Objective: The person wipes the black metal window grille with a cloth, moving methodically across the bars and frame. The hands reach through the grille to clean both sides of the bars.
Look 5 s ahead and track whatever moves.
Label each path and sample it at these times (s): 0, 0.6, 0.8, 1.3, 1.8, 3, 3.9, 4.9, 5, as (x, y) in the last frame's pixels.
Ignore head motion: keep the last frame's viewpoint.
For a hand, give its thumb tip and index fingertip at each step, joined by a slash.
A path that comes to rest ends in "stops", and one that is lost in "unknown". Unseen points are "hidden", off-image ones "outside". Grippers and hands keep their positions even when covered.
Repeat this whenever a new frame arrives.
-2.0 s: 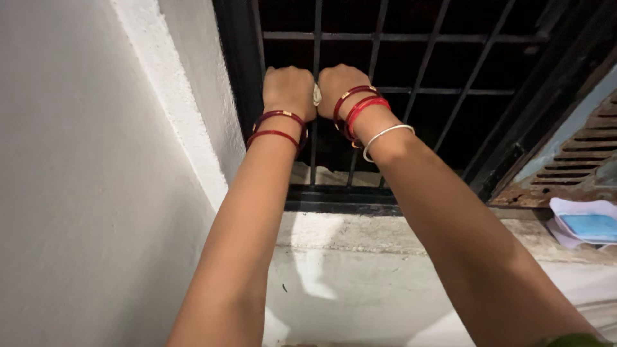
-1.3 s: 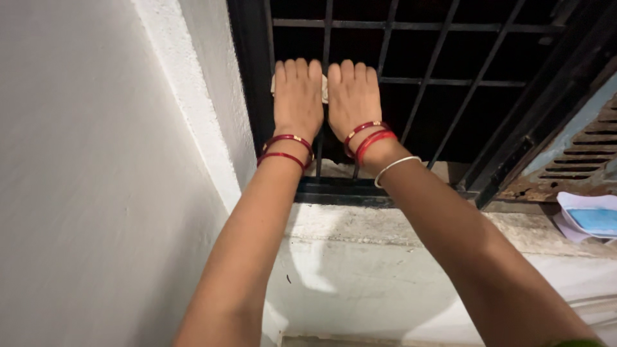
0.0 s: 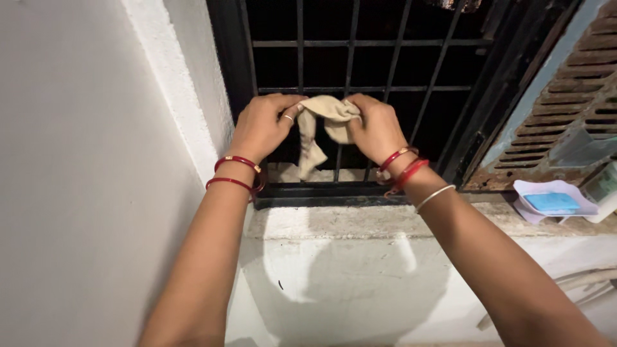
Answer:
beige sock cloth with striped cuff: (325, 109) (330, 114) (324, 123) (313, 86) (315, 76) stops
left hand: (298, 105)/(301, 98) (294, 90)/(289, 94) (302, 118)/(300, 106) (278, 72)/(271, 64) (292, 56)/(280, 57) (293, 60)/(284, 60) (294, 62)/(285, 60) (291, 68)/(285, 60) (292, 72)/(287, 59)
right hand: (348, 119)/(342, 103) (362, 104)/(368, 101) (374, 105)/(375, 94) (350, 63)/(357, 59) (341, 62)/(353, 50) (345, 63)/(355, 61) (346, 67)/(355, 62) (342, 75)/(335, 72) (344, 72)/(337, 68)

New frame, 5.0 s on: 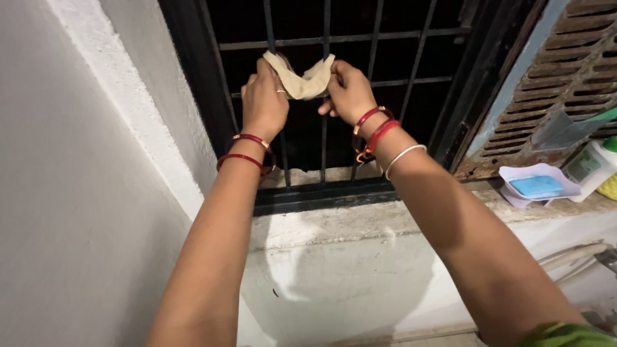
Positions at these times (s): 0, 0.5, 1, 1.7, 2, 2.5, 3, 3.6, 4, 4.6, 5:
beige sock cloth with striped cuff: (302, 85) (301, 81) (301, 82) (299, 80) (297, 79) (298, 81) (302, 82) (301, 83) (305, 85) (346, 85) (360, 72)
left hand: (277, 79)/(271, 66) (275, 61)/(275, 64) (277, 66)/(273, 70) (274, 65)/(268, 65) (272, 65)/(268, 65) (276, 77)/(267, 72) (272, 65)/(275, 73) (274, 74)/(267, 68) (278, 67)/(278, 69) (326, 83)/(320, 78) (335, 57)/(325, 47)
right hand: (330, 75)/(322, 72) (326, 81)/(320, 76) (324, 79)/(317, 75) (316, 63)/(314, 60) (313, 69)/(311, 59) (316, 75)/(310, 57) (322, 54)/(318, 67) (321, 65)/(320, 74) (325, 67)/(323, 59) (397, 80)/(403, 81) (385, 61)/(391, 60)

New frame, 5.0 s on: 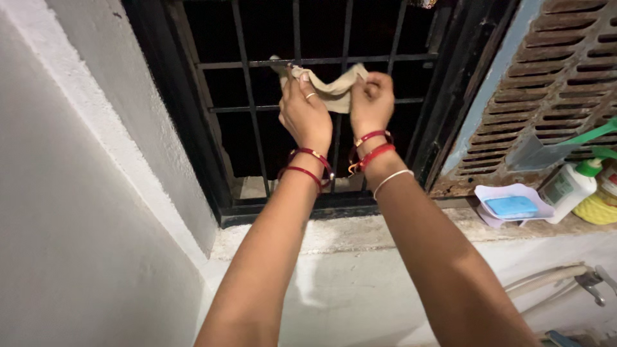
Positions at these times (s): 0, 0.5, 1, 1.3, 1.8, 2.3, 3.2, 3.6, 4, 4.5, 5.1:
beige sock cloth with striped cuff: (332, 90) (325, 96) (323, 92) (321, 94) (322, 91) (324, 93) (360, 113) (395, 97) (378, 86) (374, 98) (371, 83)
left hand: (304, 76)/(296, 65) (305, 100)/(299, 82) (303, 81)/(299, 81) (303, 76)/(303, 84) (304, 90)/(302, 83) (306, 74)/(300, 78) (347, 114)/(333, 115) (376, 90)/(359, 94) (360, 78)/(343, 73) (357, 100)/(348, 86) (351, 72)/(341, 71)
right hand: (358, 80)/(365, 79) (339, 93)/(345, 80) (340, 66)/(337, 80) (337, 72)/(333, 77) (340, 78)/(342, 84) (340, 73)/(336, 71) (406, 109)/(406, 115) (442, 91)/(440, 101) (395, 69)/(396, 65) (392, 92)/(397, 82) (390, 67)/(382, 73)

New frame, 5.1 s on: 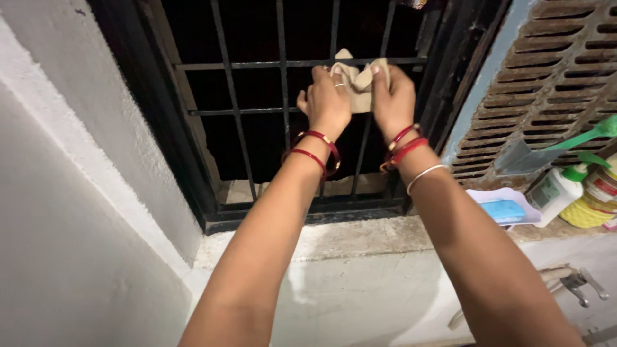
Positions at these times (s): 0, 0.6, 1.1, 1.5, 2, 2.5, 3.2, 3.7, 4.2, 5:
beige sock cloth with striped cuff: (358, 84) (351, 101) (356, 83) (353, 99) (351, 104) (354, 96) (355, 123) (400, 75) (393, 75) (388, 74)
left hand: (338, 72)/(328, 71) (336, 102)/(328, 88) (336, 71)/(329, 69) (335, 95)/(327, 83) (334, 103)/(326, 87) (336, 102)/(327, 87) (334, 119)/(327, 109) (372, 69)/(376, 54) (375, 61)/(375, 59) (365, 76)/(368, 79)
right hand: (376, 68)/(369, 74) (371, 102)/(379, 84) (379, 62)/(374, 68) (374, 87)/(375, 80) (373, 106)/(376, 100) (383, 75)/(378, 77) (388, 120)/(386, 120) (436, 71)/(447, 66) (410, 60)/(416, 41) (411, 72)/(404, 57)

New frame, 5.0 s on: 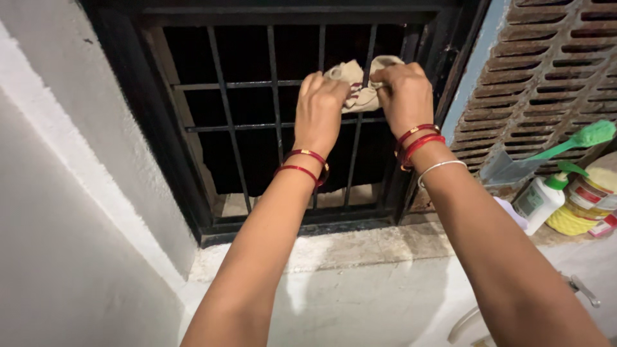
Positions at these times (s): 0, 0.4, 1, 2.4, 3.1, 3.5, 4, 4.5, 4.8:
beige sock cloth with striped cuff: (362, 91) (317, 74) (302, 86) (296, 73) (226, 79) (213, 64) (227, 95) (232, 99) (255, 104)
left hand: (340, 93)/(344, 95) (298, 82)/(303, 61) (286, 87)/(292, 70) (268, 59)/(262, 48) (213, 81)/(183, 51) (209, 91)/(206, 76) (208, 93)/(179, 75) (214, 89)/(189, 78) (191, 85)/(172, 78)
right hand: (383, 89)/(375, 75) (329, 82)/(323, 66) (309, 84)/(297, 68) (319, 72)/(325, 58) (249, 67)/(249, 49) (211, 61)/(213, 44) (254, 89)/(253, 87) (265, 97)/(248, 83) (315, 82)/(316, 70)

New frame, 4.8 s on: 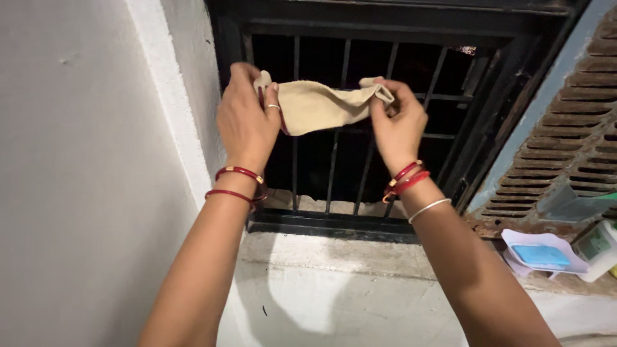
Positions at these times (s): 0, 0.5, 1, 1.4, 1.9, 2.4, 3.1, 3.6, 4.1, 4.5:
beige sock cloth with striped cuff: (320, 106) (342, 110) (343, 110) (341, 110) (311, 23) outside (289, 7) (262, 1) outside outside
left hand: (270, 84)/(255, 77) (316, 90)/(323, 73) (325, 87)/(326, 89) (313, 97)/(319, 91) (286, 3)/outside outside (255, 10)/outside outside (259, 5)/outside (344, 16)/(338, 4)
right hand: (376, 92)/(379, 80) (360, 103)/(352, 79) (357, 95)/(356, 95) (364, 106)/(358, 89) (336, 10)/outside (310, 6)/outside (316, 9)/outside (276, 18)/outside (285, 19)/outside (359, 25)/outside

